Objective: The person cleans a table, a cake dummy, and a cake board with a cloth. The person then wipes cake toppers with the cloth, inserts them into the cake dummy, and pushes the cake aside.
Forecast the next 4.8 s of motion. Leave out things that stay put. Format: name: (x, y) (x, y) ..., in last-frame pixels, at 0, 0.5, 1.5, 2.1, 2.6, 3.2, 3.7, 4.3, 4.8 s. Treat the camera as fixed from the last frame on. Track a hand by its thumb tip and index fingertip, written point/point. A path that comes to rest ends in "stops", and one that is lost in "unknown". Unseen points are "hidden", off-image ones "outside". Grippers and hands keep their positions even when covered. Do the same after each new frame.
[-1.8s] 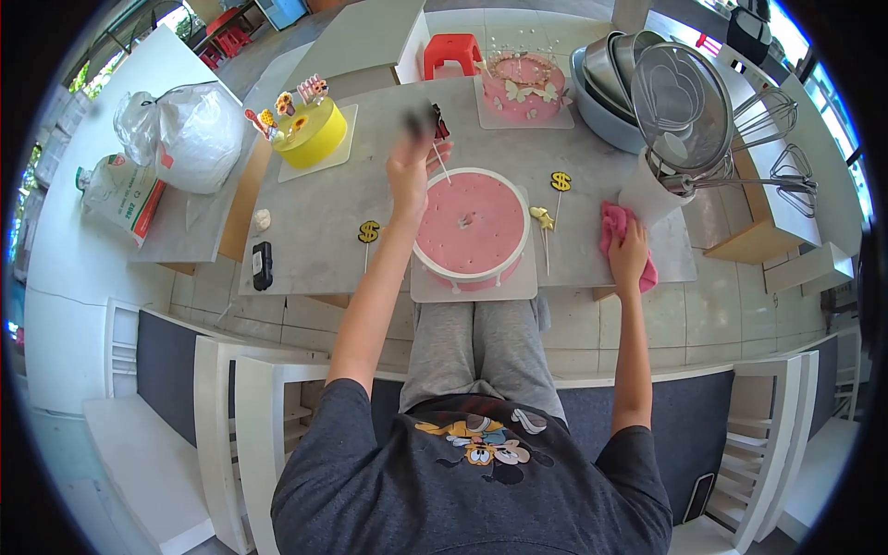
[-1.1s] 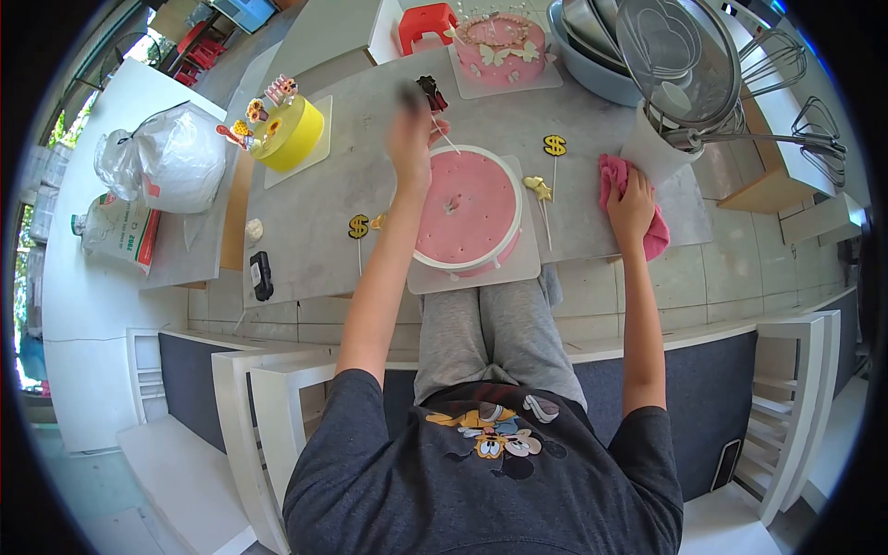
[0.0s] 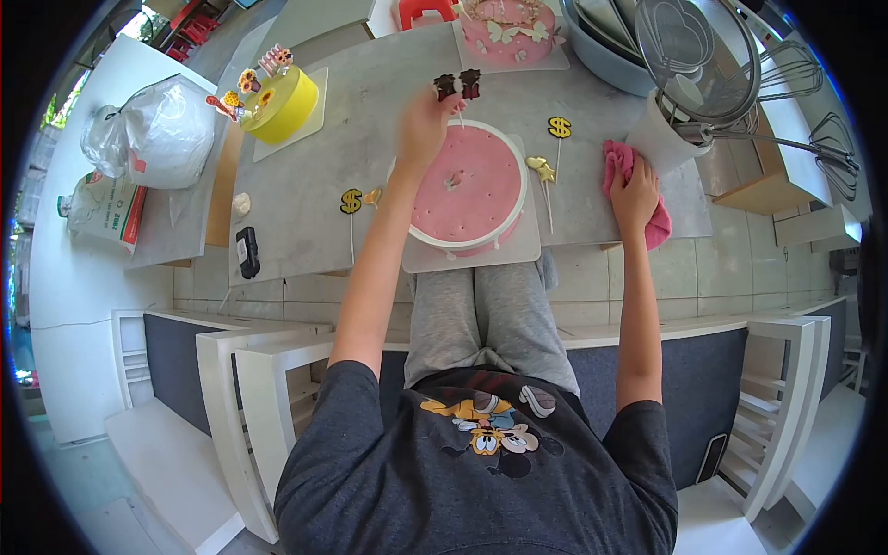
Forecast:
pink cloth: (634, 191) (634, 191) (627, 232) (369, 192) (444, 162) (411, 235) (426, 215) (560, 237) (461, 223)
pink cake dummy on white board: (462, 187) (462, 187) (462, 187) (462, 187) (462, 187) (462, 187) (462, 187) (440, 150) (371, 212)
dark figure cake topper: (445, 87) (447, 107) (382, 101) stops
dollar sign cake topper: (351, 201) (351, 201) (350, 200) hidden hidden (374, 101) (387, 108) (593, 156) (384, 157)
left hand: (455, 100)/(458, 100) (461, 122)/(461, 115) (359, 200)/(343, 199) (373, 168)/(390, 139) (396, 163)/(406, 138) (378, 105)/(395, 74) (405, 127)/(413, 109) (446, 198)/(432, 131) (417, 157)/(437, 138)
right hand: (621, 164)/(633, 155) (619, 163)/(632, 155) (601, 219)/(602, 192) (395, 219)/(355, 211) (455, 185)/(409, 177) (405, 147)/(388, 135) (410, 154)/(414, 130) (582, 192)/(579, 170) (430, 184)/(428, 164)

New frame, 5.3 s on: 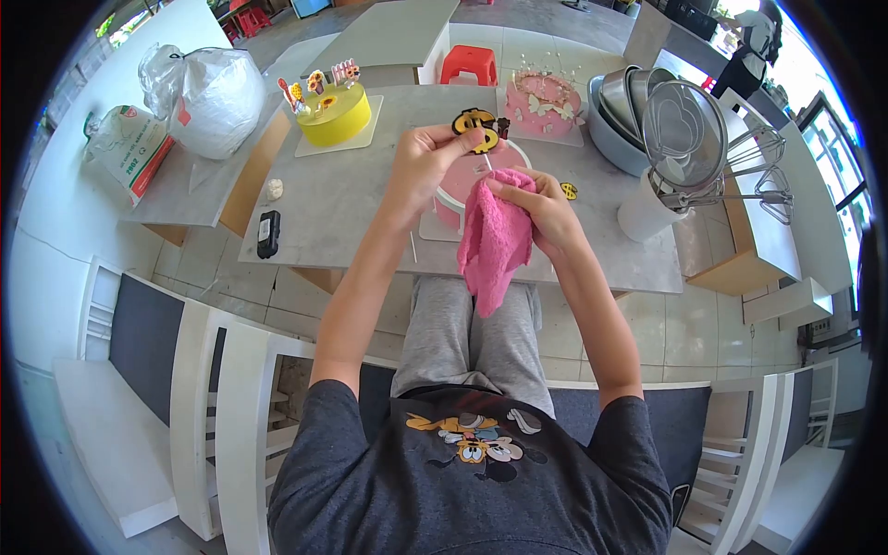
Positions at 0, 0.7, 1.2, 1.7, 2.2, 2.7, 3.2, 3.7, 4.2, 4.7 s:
pink cloth: (495, 236) (497, 210) (489, 222) (505, 278) (492, 197) (507, 203) (481, 224) (498, 238) (561, 267) (597, 258)
dollar sign cake topper: (476, 129) (488, 123) (489, 140) (444, 112) (494, 176) (499, 173) (502, 135) (501, 146) (379, 70) (443, 94)
left hand: (482, 134)/(489, 135) (487, 132)/(497, 127) (482, 161)/(489, 151) (439, 135)/(451, 128) (488, 173)/(481, 165) (484, 173)/(478, 166) (495, 146)/(497, 144) (499, 163)/(504, 160) (392, 82)/(396, 88) (444, 108)/(447, 111)
right hand: (494, 185)/(485, 183) (515, 156)/(496, 159) (490, 174)/(483, 177) (511, 221)/(504, 220) (527, 149)/(506, 147) (541, 156)/(524, 151) (515, 176)/(491, 162) (500, 177)/(490, 181) (615, 206)/(607, 201) (606, 224)/(610, 223)

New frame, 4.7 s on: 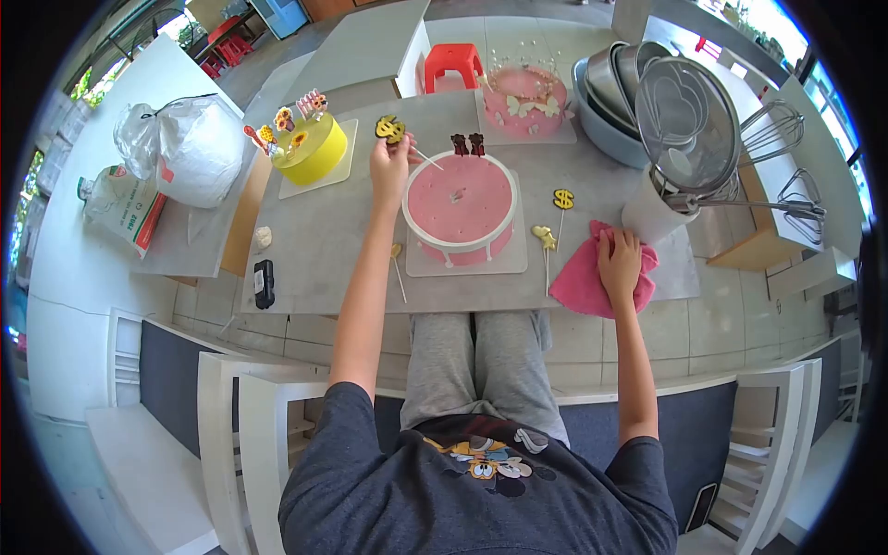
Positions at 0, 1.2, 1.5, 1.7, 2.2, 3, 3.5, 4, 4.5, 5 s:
pink cloth: (599, 273) (599, 273) (599, 273) (599, 273) (599, 273) (602, 296) (504, 301) (472, 289) (523, 327) (465, 336)
dollar sign cake topper: (390, 129) (418, 146) (424, 150) (422, 152) (423, 159) stops
small gold cake topper: (395, 250) (395, 250) hidden hidden hidden (385, 252) (401, 231) (456, 218) (298, 197) (464, 247)
left hand: (405, 137)/(410, 138) (423, 154)/(422, 155) (429, 160)/(427, 161) (428, 160)/(425, 163) (431, 167)/(425, 161) (390, 253)/(378, 245) (409, 244)/(402, 221) (458, 233)/(459, 191) (313, 220)/(333, 174) (467, 272)/(472, 209)
right hand: (606, 236)/(612, 233) (605, 235)/(612, 233) (605, 234)/(611, 232) (605, 235)/(611, 232) (608, 236)/(615, 232) (613, 279)/(621, 267) (536, 268)/(530, 241) (461, 263)/(455, 246) (529, 276)/(512, 268) (476, 287)/(459, 283)

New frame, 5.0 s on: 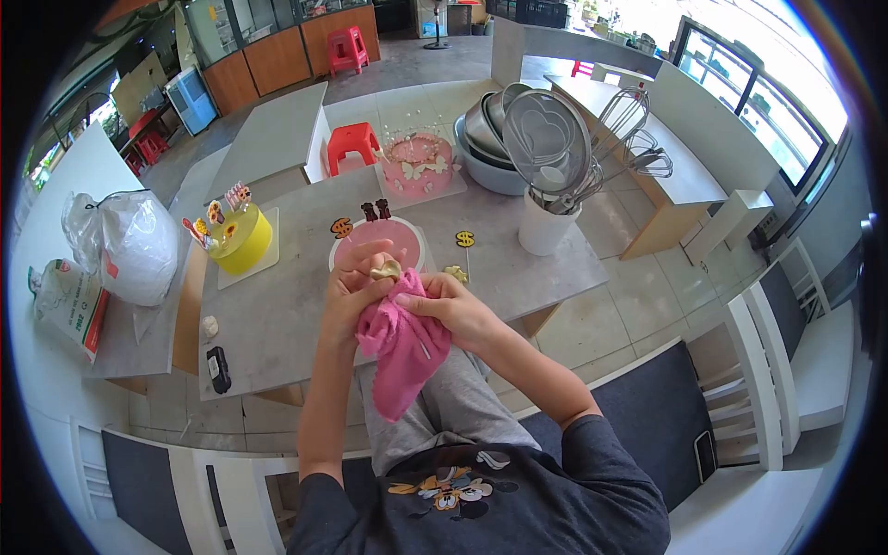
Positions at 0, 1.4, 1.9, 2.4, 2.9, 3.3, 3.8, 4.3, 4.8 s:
pink cloth: (402, 341) (397, 276) (400, 266) (395, 265) (402, 266) (396, 296) (406, 310) (514, 271) (528, 278)
small gold cake topper: (384, 271) (382, 229) (383, 233) (385, 236) (386, 239) (388, 222) (343, 230) (320, 238) (393, 188)
left hand: (391, 287)/(385, 242) (380, 239)/(353, 228) (388, 247)/(359, 236) (379, 248)/(348, 245) (378, 247)/(353, 242) (379, 231)/(365, 220) (362, 238)/(345, 216) (330, 241)/(329, 229) (398, 198)/(397, 189)
right hand: (399, 294)/(387, 299) (393, 242)/(391, 228) (390, 241)/(390, 220) (394, 228)/(394, 211) (417, 220)/(405, 217) (394, 250)/(381, 250) (399, 282)/(391, 274) (540, 231)/(535, 225) (540, 253)/(543, 246)

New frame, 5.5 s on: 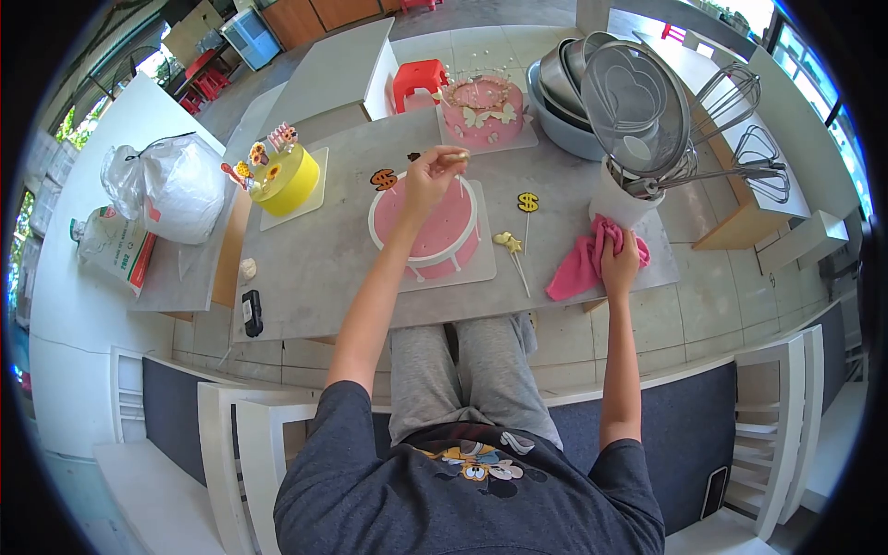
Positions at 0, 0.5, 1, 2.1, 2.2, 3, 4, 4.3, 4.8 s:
pink cloth: (594, 261) (594, 261) (594, 261) (594, 261) (594, 261) (594, 261) (594, 261) (595, 265) (577, 212)
small gold cake topper: (455, 157) (454, 172) (457, 163) (459, 177) (457, 180) (461, 191) stops
dollar sign cake topper: (527, 203) (527, 203) (527, 203) (527, 203) (527, 203) (527, 203) (527, 203) (539, 201) (545, 184)
left hand: (460, 165)/(461, 155) (457, 178)/(458, 172) (462, 193)/(458, 188) (462, 198)/(456, 190) (461, 196)/(456, 189) (462, 199)/(460, 190) (539, 219)/(521, 189) (541, 206)/(521, 192) (535, 202)/(540, 193)
right hand: (611, 235)/(617, 227) (614, 235)/(619, 229) (614, 234)/(619, 228) (611, 234)/(616, 227) (612, 234)/(616, 226) (609, 234)/(614, 228) (609, 240)/(622, 232) (595, 266)/(615, 243) (578, 232)/(601, 192)

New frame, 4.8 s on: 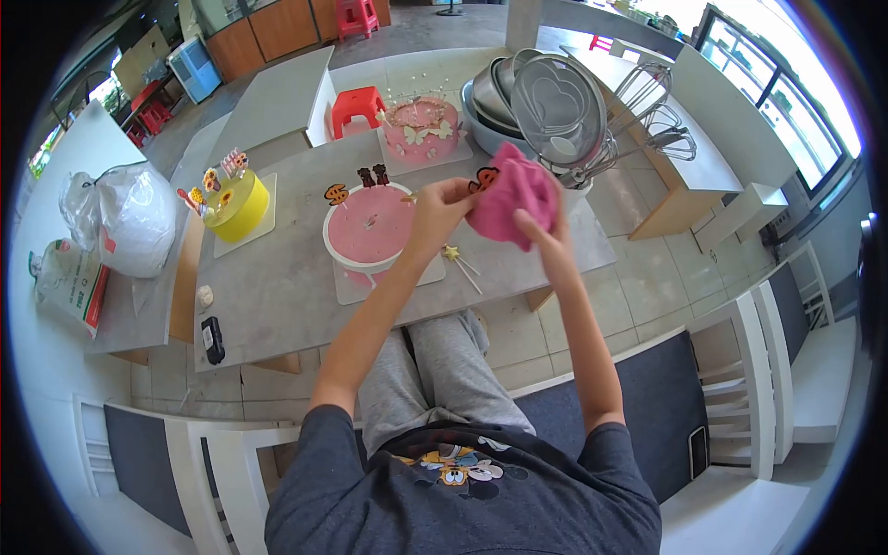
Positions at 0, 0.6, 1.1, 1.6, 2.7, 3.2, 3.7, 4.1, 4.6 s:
pink cloth: (515, 198) (477, 150) (446, 165) (399, 224) (434, 285) (405, 195) (423, 212) (404, 266) (396, 286)
dollar sign cake topper: (484, 179) (382, 208) (382, 198) (376, 188) (250, 182) (310, 180) (373, 181) (393, 201) (372, 202)
left hand: (477, 195)/(480, 188) (382, 222)/(385, 212) (381, 212)/(383, 197) (388, 199)/(384, 188) (276, 184)/(280, 173) (397, 207)/(400, 190) (371, 195)/(374, 183) (391, 220)/(395, 208) (382, 215)/(390, 200)
right hand: (517, 212)/(533, 179) (458, 165)/(467, 135) (436, 171)/(442, 142) (428, 192)/(394, 180) (432, 256)/(427, 221) (397, 189)/(413, 158) (438, 186)/(424, 174) (399, 238)/(385, 226) (398, 247)/(382, 240)

